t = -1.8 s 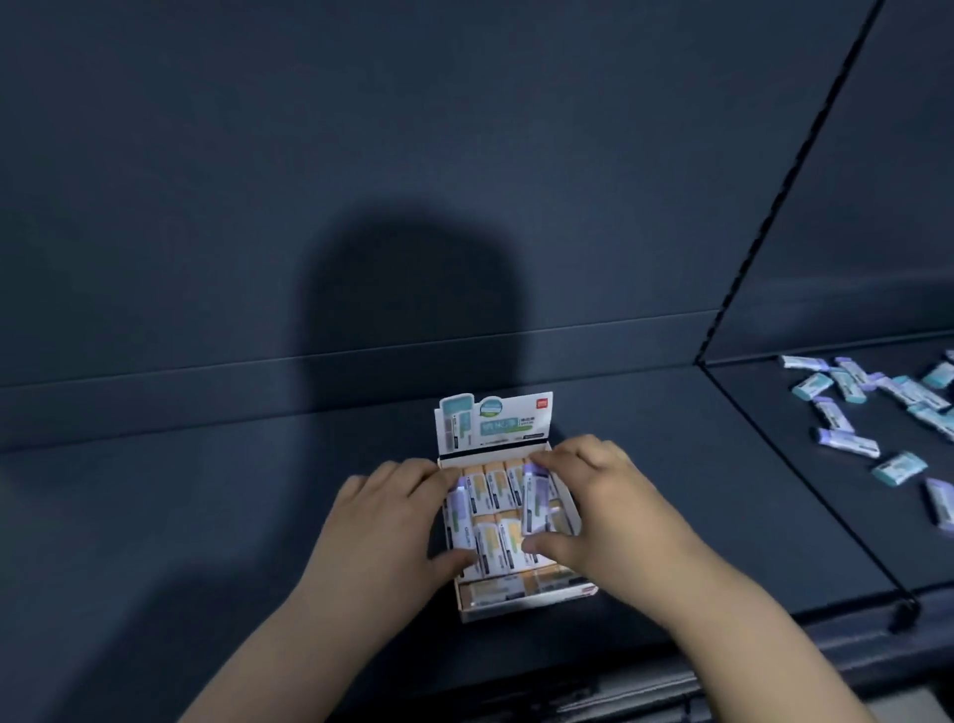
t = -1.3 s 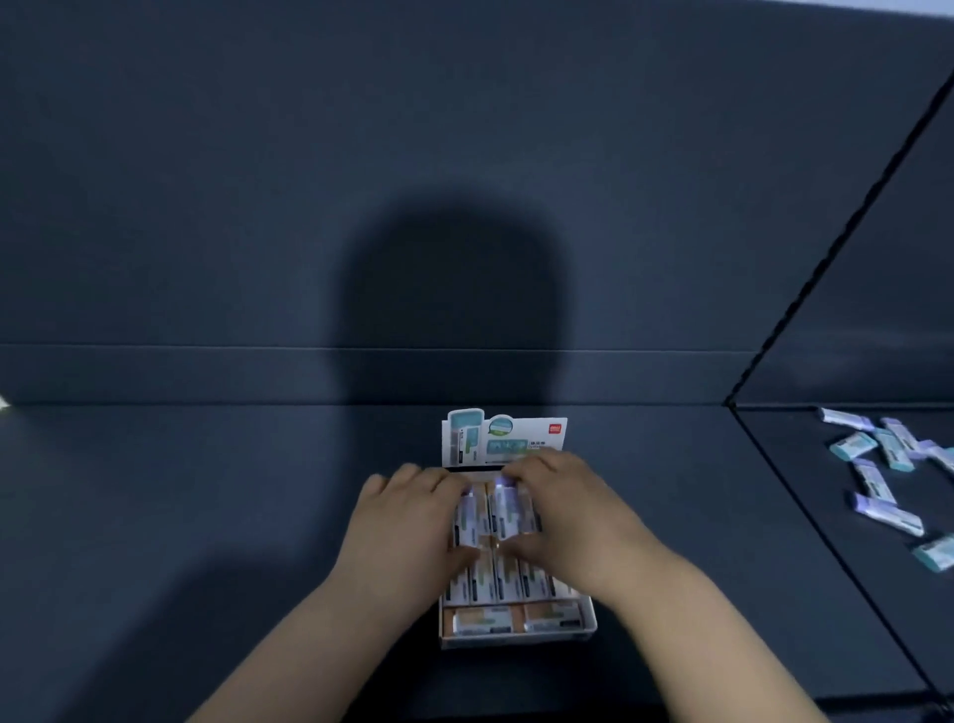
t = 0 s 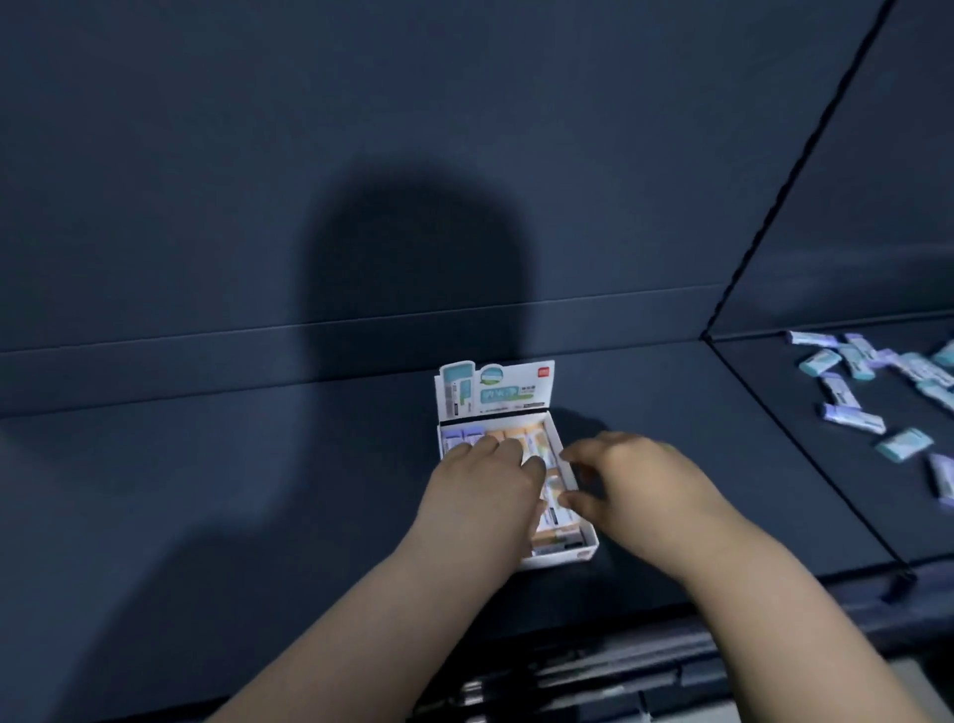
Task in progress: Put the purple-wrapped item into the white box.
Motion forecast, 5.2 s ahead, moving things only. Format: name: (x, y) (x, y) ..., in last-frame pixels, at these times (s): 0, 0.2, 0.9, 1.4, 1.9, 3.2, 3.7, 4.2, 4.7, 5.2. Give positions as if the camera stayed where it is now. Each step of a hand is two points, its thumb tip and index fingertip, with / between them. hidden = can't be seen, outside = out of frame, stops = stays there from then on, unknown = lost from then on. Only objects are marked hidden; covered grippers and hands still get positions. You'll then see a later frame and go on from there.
purple-wrapped eraser: outside outside outside outside outside (909, 411) (827, 433) (840, 423) (859, 425) (871, 434)
purple-wrapped eraser: (853, 419) (853, 419) (853, 419) (853, 419) (853, 419) (853, 419) (848, 412) (900, 420) (885, 418) (916, 433)
left hand: (550, 482)/(540, 449) (607, 484)/(593, 449) outside/(915, 444) outside/(926, 373) outside (947, 429)/(942, 374) (867, 439)/(828, 386) (875, 432)/(845, 373) (899, 434)/(865, 379) (897, 473)/(880, 411)
right hand: (550, 478)/(543, 431) (622, 488)/(617, 434) outside outside outside outside/(913, 383) (869, 409)/(862, 401) (929, 401)/(887, 391) (911, 441)/(870, 396) (931, 456)/(898, 391)

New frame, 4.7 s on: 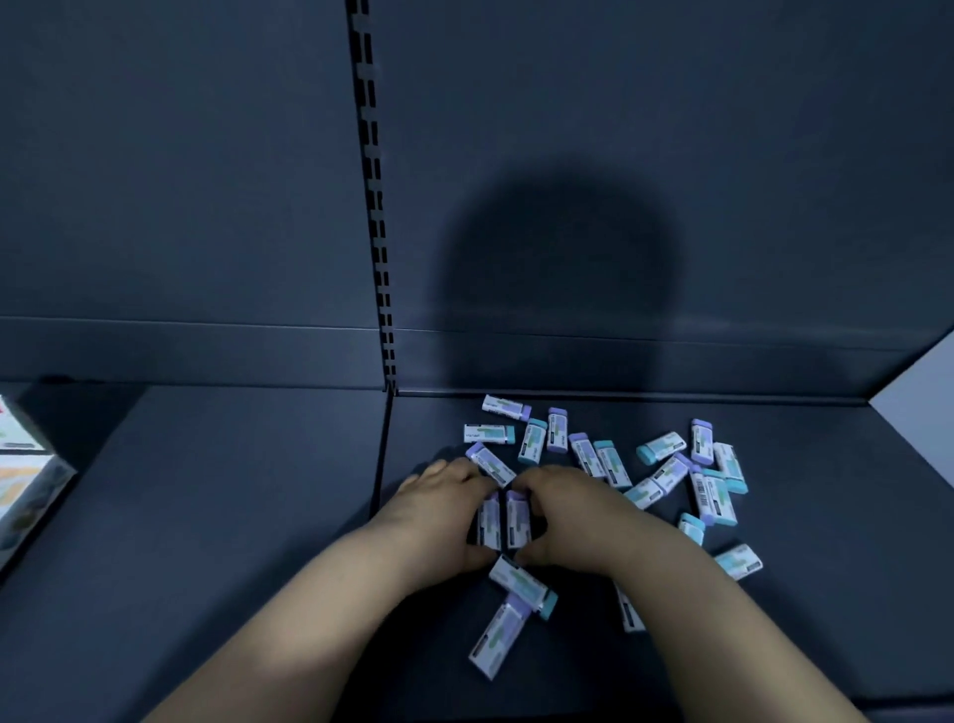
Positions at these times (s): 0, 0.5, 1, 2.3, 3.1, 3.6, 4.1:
purple-wrapped eraser: (489, 522) (459, 539) (380, 610) outside outside outside outside
purple-wrapped eraser: (517, 519) (498, 548) (438, 604) outside (8, 490) outside outside
left hand: (503, 543)/(510, 467) (444, 598)/(467, 512) outside/(367, 592) outside outside outside (339, 688)/(371, 593)
right hand: (513, 554)/(510, 489) (479, 584)/(487, 491) (416, 658)/(409, 546) outside outside outside/(63, 500) (419, 715)/(459, 612)

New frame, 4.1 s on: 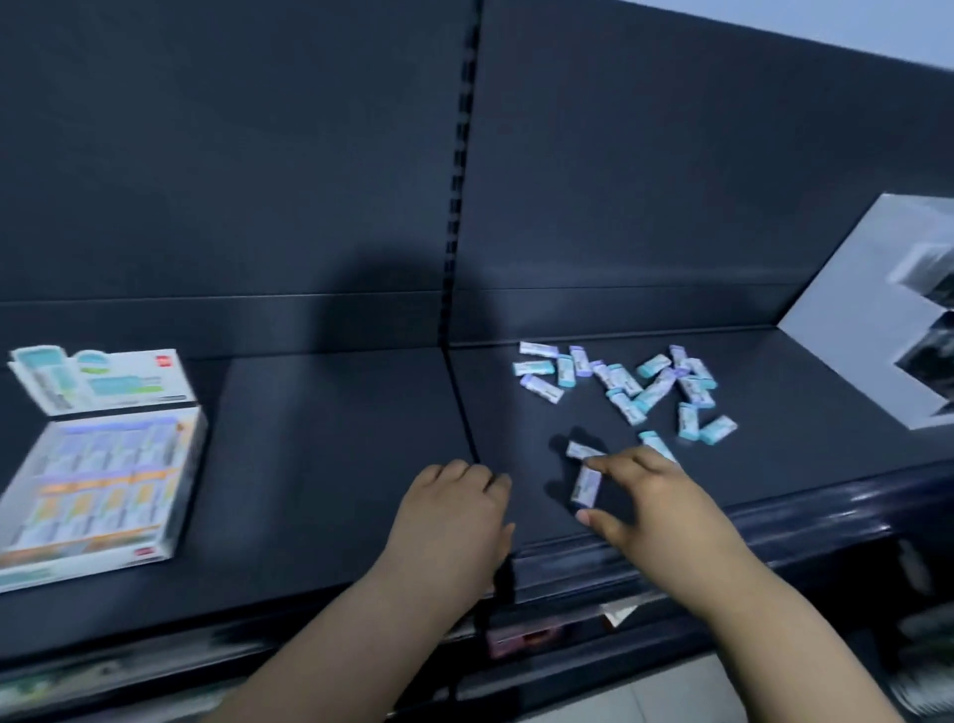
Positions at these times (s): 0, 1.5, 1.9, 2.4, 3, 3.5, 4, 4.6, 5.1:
purple-wrapped eraser: (541, 388) (572, 394) (593, 406) (572, 421) (573, 416) (574, 412) (577, 418) (597, 420) (597, 418)
purple-wrapped eraser: (580, 361) (580, 361) (580, 362) (595, 360) (590, 365) (600, 415) (593, 413) (623, 418) (615, 413)
left hand: (518, 504)/(515, 452) (593, 401)/(569, 361) (612, 408)/(582, 367) (591, 427)/(563, 375) (585, 377)/(591, 348) (603, 416)/(573, 393) (596, 436)/(580, 396) (619, 431)/(608, 368) (626, 426)/(603, 364)
right hand: (575, 509)/(579, 452) (633, 375)/(616, 358) (590, 372)/(577, 337) (604, 377)/(592, 344) (601, 393)/(585, 352) (608, 436)/(580, 381) (593, 428)/(576, 386) (615, 437)/(602, 382) (613, 437)/(589, 375)

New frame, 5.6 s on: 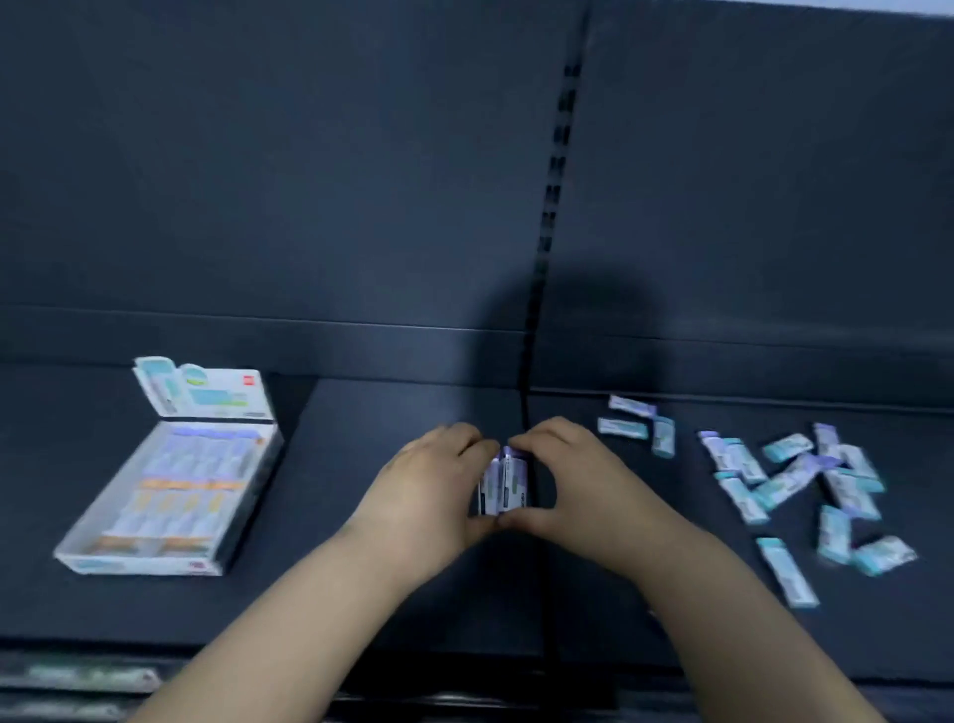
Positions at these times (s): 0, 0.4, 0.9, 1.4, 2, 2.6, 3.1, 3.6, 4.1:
purple-wrapped eraser: (490, 484) (279, 481) (230, 468) (116, 465) (92, 508) (108, 508) (107, 503) stops
purple-wrapped eraser: (513, 480) (323, 481) (285, 463) (248, 452) (262, 454) (253, 434) (248, 440) (251, 447) (251, 447)
left hand: (516, 512)/(510, 439) (322, 500)/(333, 413) (265, 502)/(270, 422) (152, 490)/(178, 409) (122, 529)/(163, 463) (127, 508)/(155, 472) (123, 512)/(146, 475) (129, 499)/(150, 458) (333, 497)/(349, 458)
right hand: (487, 515)/(495, 432) (276, 511)/(307, 425) (246, 493)/(266, 415) (205, 471)/(228, 408) (229, 457)/(253, 431) (190, 457)/(232, 434) (187, 456)/(235, 429) (195, 448)/(243, 436) (368, 521)/(403, 494)

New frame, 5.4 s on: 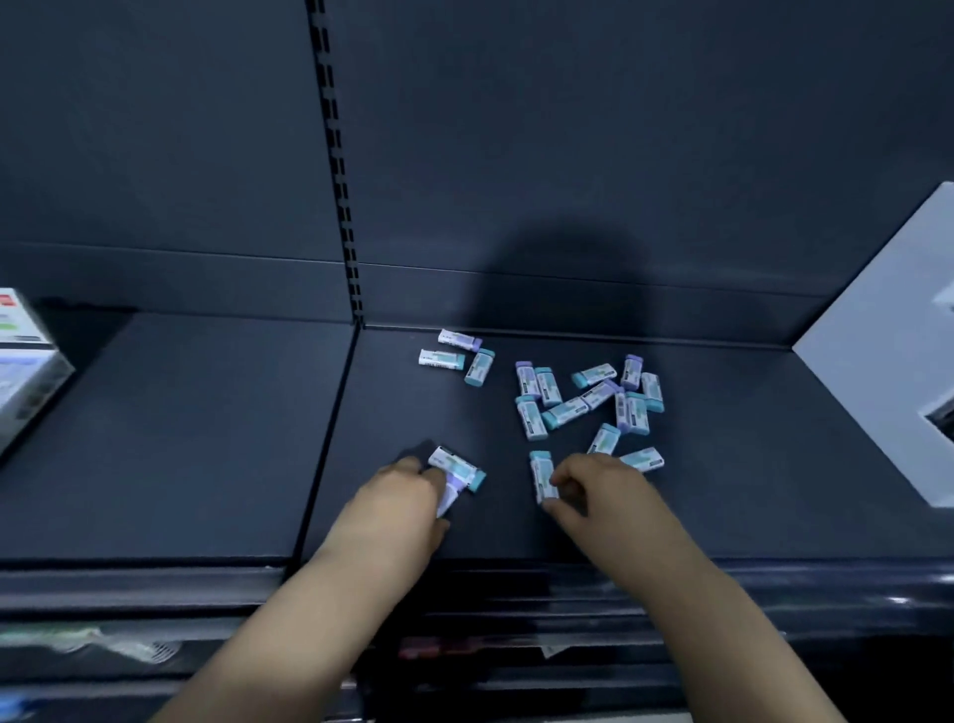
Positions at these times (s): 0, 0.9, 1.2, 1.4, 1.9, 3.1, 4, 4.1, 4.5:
purple-wrapped eraser: (449, 493) (559, 382) (599, 383) (601, 399) (638, 400) (541, 410) (542, 405) (531, 404) (369, 408)
purple-wrapped eraser: (526, 379) (526, 379) (526, 379) (526, 379) (527, 385) (479, 438) (498, 421) (485, 423) (351, 420)
left hand: (448, 504)/(439, 479) (542, 406)/(545, 386) (588, 409)/(576, 381) (583, 415)/(577, 392) (536, 393)/(530, 344) (503, 451)/(480, 383) (518, 430)/(504, 369) (507, 432)/(492, 373) (370, 435)/(374, 367)
right hand: (539, 492)/(548, 476) (527, 441)/(539, 355) (559, 430)/(563, 383) (561, 447)/(564, 399) (590, 442)/(594, 396) (517, 459)/(512, 383) (514, 443)/(498, 386) (505, 443)/(490, 381) (366, 449)/(372, 377)

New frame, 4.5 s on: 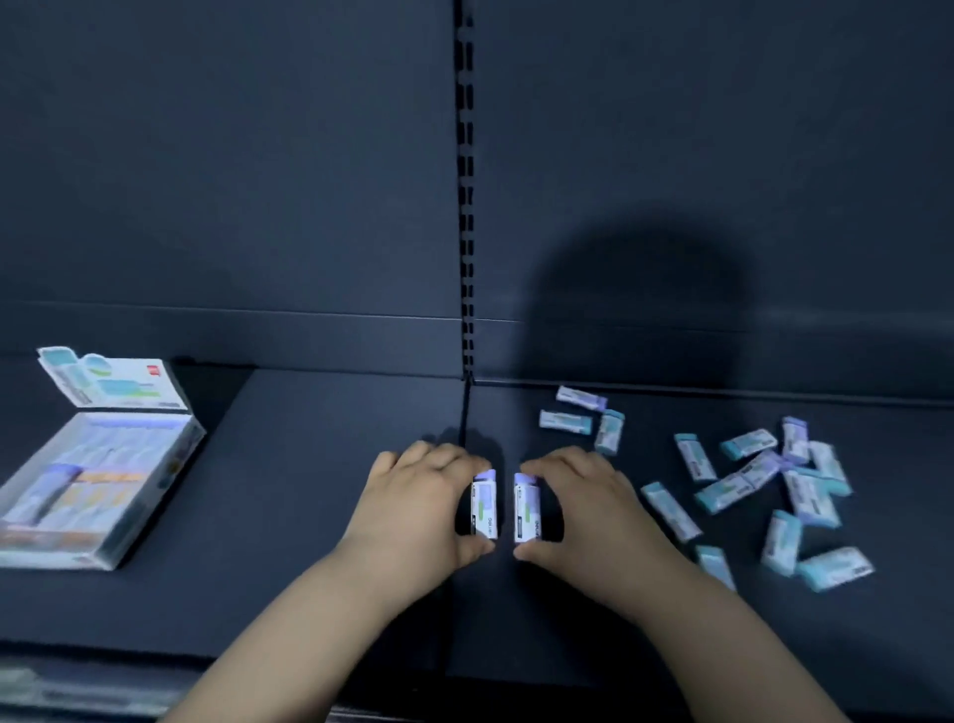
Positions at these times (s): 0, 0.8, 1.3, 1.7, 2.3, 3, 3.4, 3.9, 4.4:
purple-wrapped eraser: (526, 508) (305, 538) (54, 500) outside (1, 488) (1, 484) outside outside outside
purple-wrapped eraser: (484, 504) (319, 542) (134, 499) (58, 488) (74, 498) (73, 493) (73, 490) (63, 493) (59, 486)
left hand: (508, 524)/(508, 443) (339, 562)/(347, 470) (122, 533)/(145, 442) (48, 498)/(87, 415) (52, 519)/(89, 461) (44, 497)/(86, 460) (44, 494)/(87, 458) (39, 498)/(86, 446) (132, 483)/(173, 417)
right hand: (505, 541)/(505, 454) (305, 579)/(321, 483) (93, 540)/(137, 442) (28, 505)/(78, 421) (50, 513)/(90, 446) (50, 508)/(99, 458) (48, 503)/(98, 464) (39, 490)/(80, 434) (120, 482)/(167, 422)

